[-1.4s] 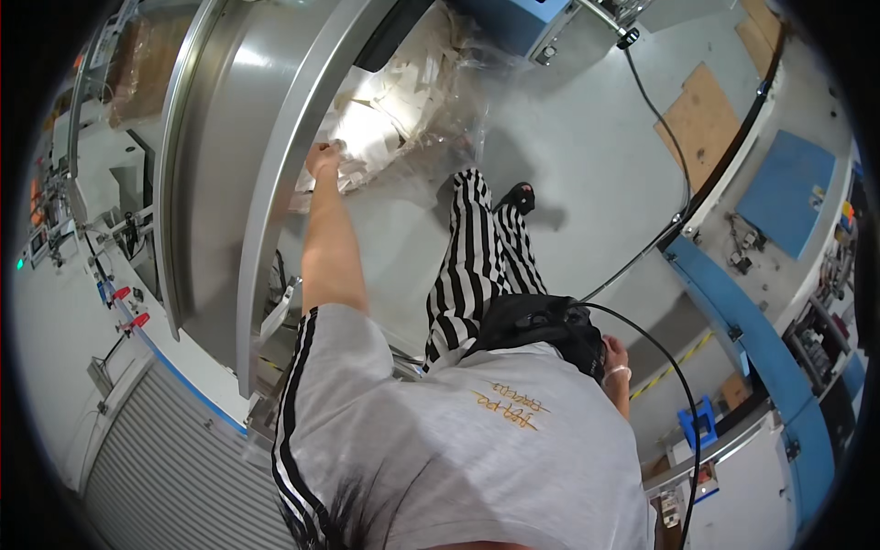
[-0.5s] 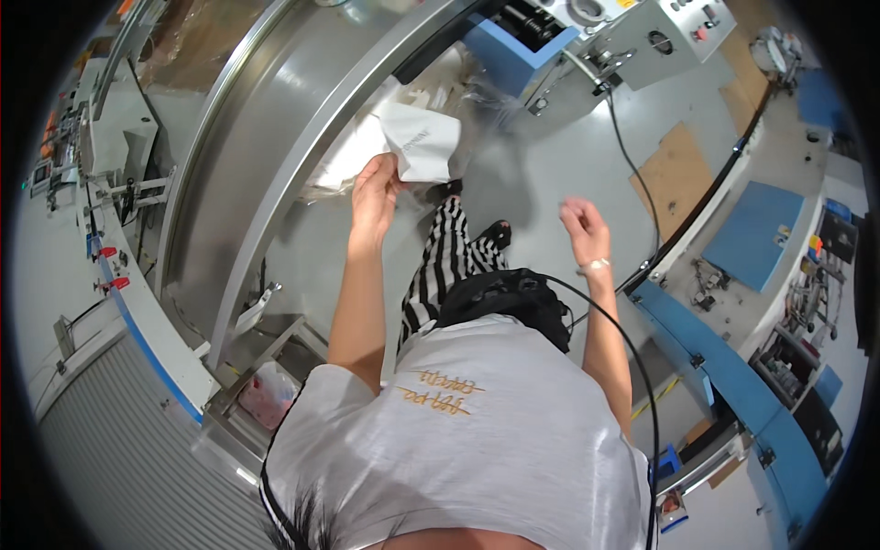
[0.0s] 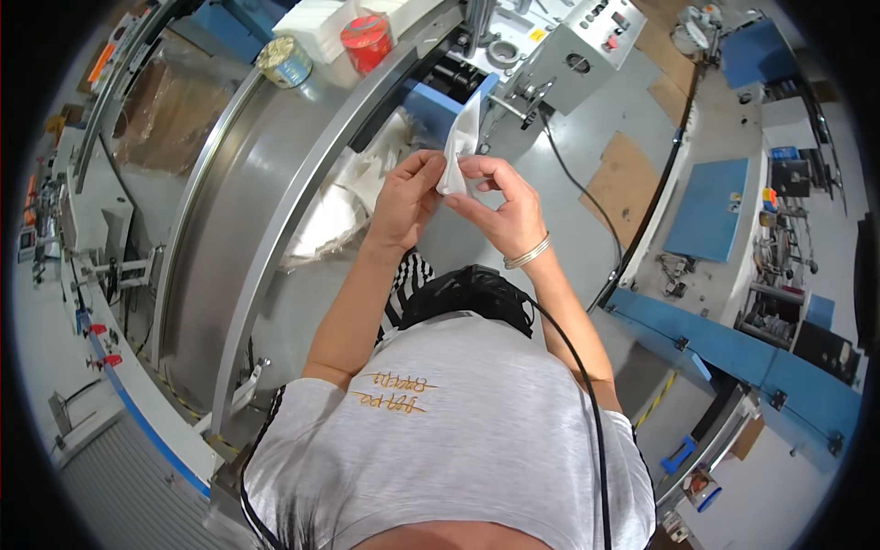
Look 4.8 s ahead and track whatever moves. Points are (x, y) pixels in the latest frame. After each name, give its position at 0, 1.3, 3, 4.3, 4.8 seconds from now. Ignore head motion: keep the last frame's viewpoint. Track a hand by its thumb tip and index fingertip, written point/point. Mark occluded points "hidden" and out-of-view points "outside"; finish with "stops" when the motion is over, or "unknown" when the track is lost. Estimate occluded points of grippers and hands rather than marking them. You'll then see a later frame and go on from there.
white printed paper napkin: (461, 142) (611, 194) (593, 183) (610, 237) (588, 221)
left hand: (431, 158)/(445, 157) (557, 161)/(570, 161) (551, 147)/(549, 140) (549, 177)/(557, 143) (527, 144)/(548, 119)
right hand: (454, 200)/(464, 167) (654, 208)/(664, 204) unknown

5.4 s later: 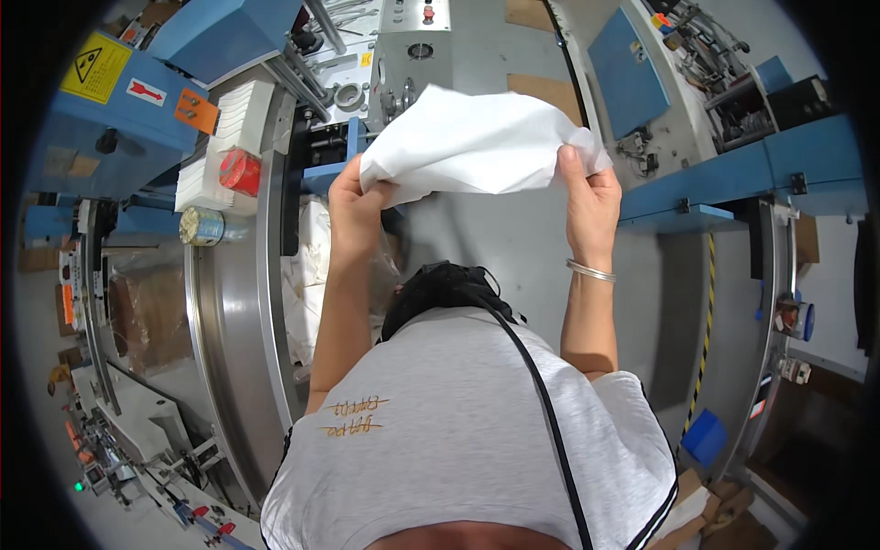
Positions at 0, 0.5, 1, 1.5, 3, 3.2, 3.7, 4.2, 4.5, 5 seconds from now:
white printed paper napkin: (478, 143) (484, 141) (500, 154) (505, 160) (513, 135) (496, 146) (479, 163) (486, 157) (511, 157) (539, 148)
left hand: (391, 183)/(395, 156) (398, 212)/(352, 120) (408, 209)/(360, 119) (410, 210)/(407, 128) (410, 210)/(404, 134) (417, 225)/(385, 133) (392, 236)/(353, 136) (406, 232)/(369, 132) (431, 204)/(405, 117) (429, 170)/(428, 120)
right hand: (568, 148)/(563, 138) (587, 136)/(580, 126) (589, 131)/(598, 125) (597, 134)/(608, 134) (606, 151)/(629, 107) (560, 156)/(624, 103) (591, 123)/(616, 95) (583, 118)/(609, 94) (596, 131)/(623, 108) (618, 145)/(645, 125)

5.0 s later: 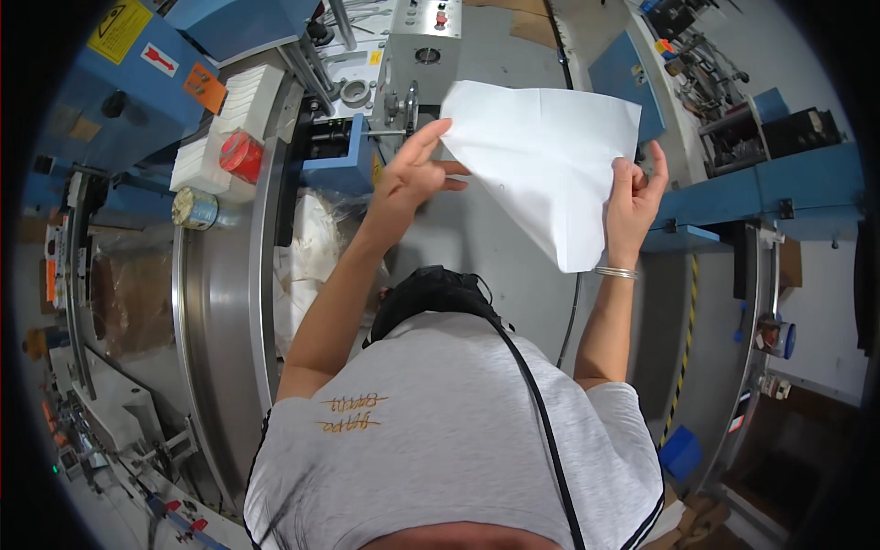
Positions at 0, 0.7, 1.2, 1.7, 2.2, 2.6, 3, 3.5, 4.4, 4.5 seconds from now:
white printed paper napkin: (547, 158) (517, 169) (513, 100) (470, 91) (490, 104) (463, 133) (400, 139) (356, 153) (214, 188) (215, 185)
left hand: (443, 169)/(444, 121) (425, 163)/(420, 127) (385, 130)/(391, 110) (328, 108)/(351, 115) (394, 134)/(404, 125) (397, 130)/(426, 93) (345, 83)/(422, 56) (317, 162)/(313, 142) (185, 208)/(173, 194) (186, 203)/(174, 190)
right hand: (620, 162)/(647, 145) (608, 152)/(626, 139) (578, 141)/(585, 120) (536, 158)/(551, 106) (569, 163)/(570, 128) (508, 214)/(514, 216) (450, 234)/(449, 230) (423, 173)/(396, 152) (246, 177)/(237, 144) (247, 172)/(238, 140)

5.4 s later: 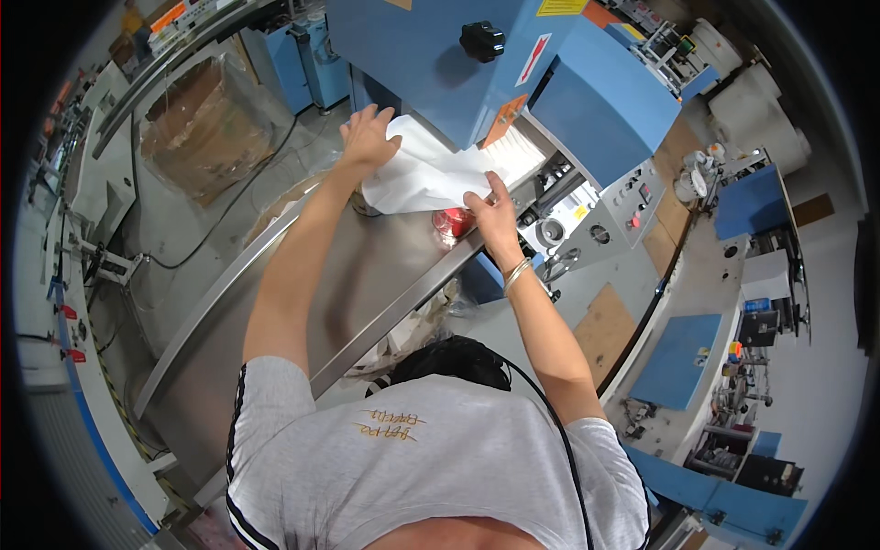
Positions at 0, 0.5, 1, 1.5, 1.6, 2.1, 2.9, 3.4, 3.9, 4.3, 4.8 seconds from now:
white printed paper napkin: (426, 172) (431, 183) (420, 173) (425, 177) (420, 182) (409, 176) (405, 163) (420, 159) (436, 171) (453, 177) (450, 175)
gold-topped tin can: (364, 203) (364, 203) (364, 203) hidden hidden hidden (328, 212) (388, 189) (402, 198) stops
left hand: (399, 143)/(393, 113) (372, 162)/(371, 141) (355, 156)/(340, 144) (398, 188)/(385, 175) (399, 193)/(386, 178) (362, 190)/(338, 155) (346, 219)/(295, 192) (393, 201)/(362, 165) (422, 164)/(405, 138) (424, 136)/(388, 100) (487, 48)/(456, 25)
right hand: (465, 198)/(486, 177) (472, 201)/(498, 173) (470, 207)/(502, 172) (456, 212)/(464, 192) (454, 221)/(457, 200) (437, 219)/(432, 191) (413, 203)/(400, 170) (434, 221)/(431, 175) (455, 230)/(471, 189) (471, 230)/(486, 190) (505, 265)/(513, 248)

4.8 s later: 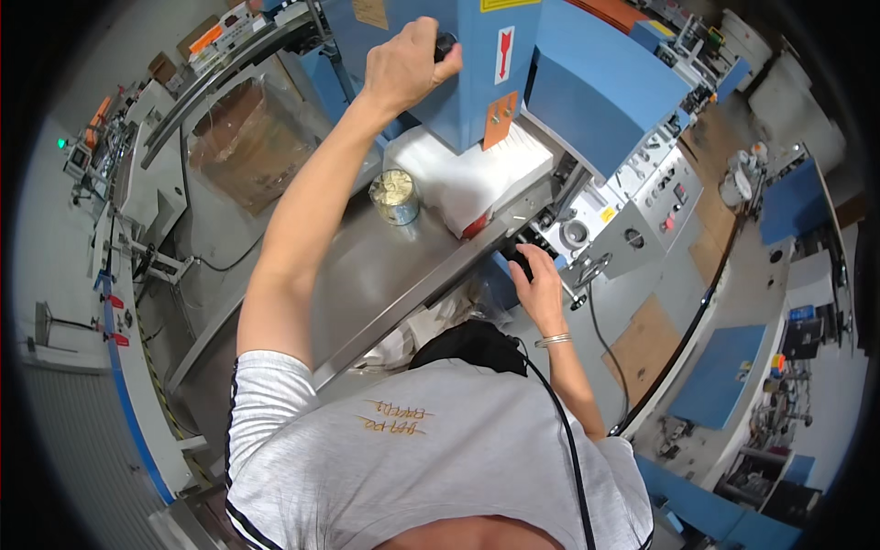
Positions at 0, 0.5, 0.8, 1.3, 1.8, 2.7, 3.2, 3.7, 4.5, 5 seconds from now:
left hand: (462, 52)/(431, 36) (464, 53)/(429, 19) (429, 16)/(437, 46) (422, 23)/(438, 69) (442, 28)/(435, 57) (442, 32)/(434, 49) (453, 42)/(427, 44) (450, 33)/(438, 55) (450, 39)/(438, 49) (453, 46)/(433, 48)
right hand: (514, 264)/(522, 247) (512, 277)/(517, 264) (509, 280)/(512, 269) (502, 286)/(504, 276) (514, 297)/(516, 289) (516, 308)/(520, 299) stops

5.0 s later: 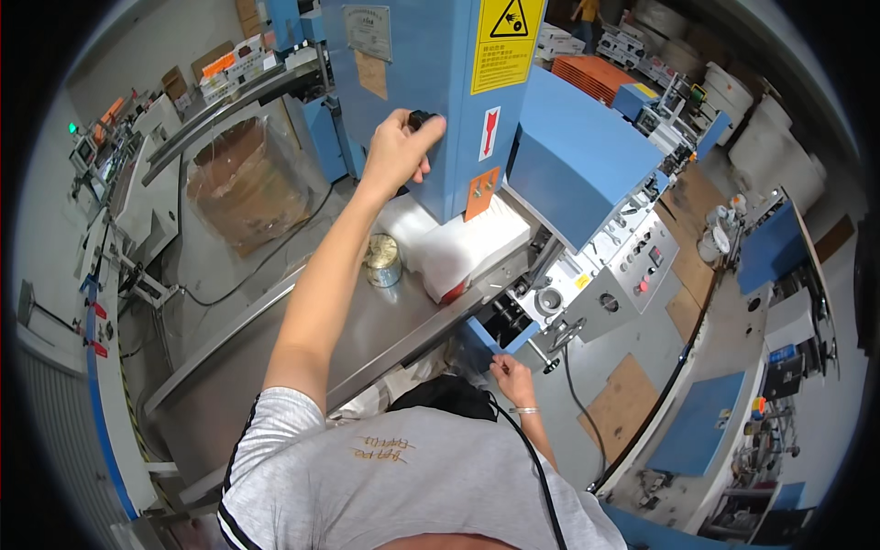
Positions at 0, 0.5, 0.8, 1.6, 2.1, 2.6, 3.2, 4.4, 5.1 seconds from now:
black star knob: (422, 125) (430, 126) (430, 139) (467, 280) (481, 306) (426, 332) (363, 334) (363, 342) (363, 342)
blue machine cover door: (388, 82) (388, 82) (388, 82) (388, 82) (377, 124) (312, 173) (245, 196) (263, 165) (263, 165)
bunch of white paper scraps: hidden hidden hidden (439, 169) (439, 169) (439, 169) (439, 169) (454, 155) (451, 158)
left hand: (446, 124)/(427, 122) (450, 130)/(414, 101) (424, 115)/(424, 136) (477, 286)/(463, 247) (430, 179)/(390, 145) (323, 199)/(303, 184) (216, 203)/(194, 193) (460, 173)/(462, 185) (464, 175)/(461, 179)
right hand: (492, 365)/(495, 358) (492, 365)/(495, 359) (489, 363)/(492, 356) (494, 297)/(475, 283) (490, 294)/(472, 289) (410, 345)/(416, 315) (361, 342)/(354, 314) (387, 346)/(390, 342) (385, 344)/(392, 341)

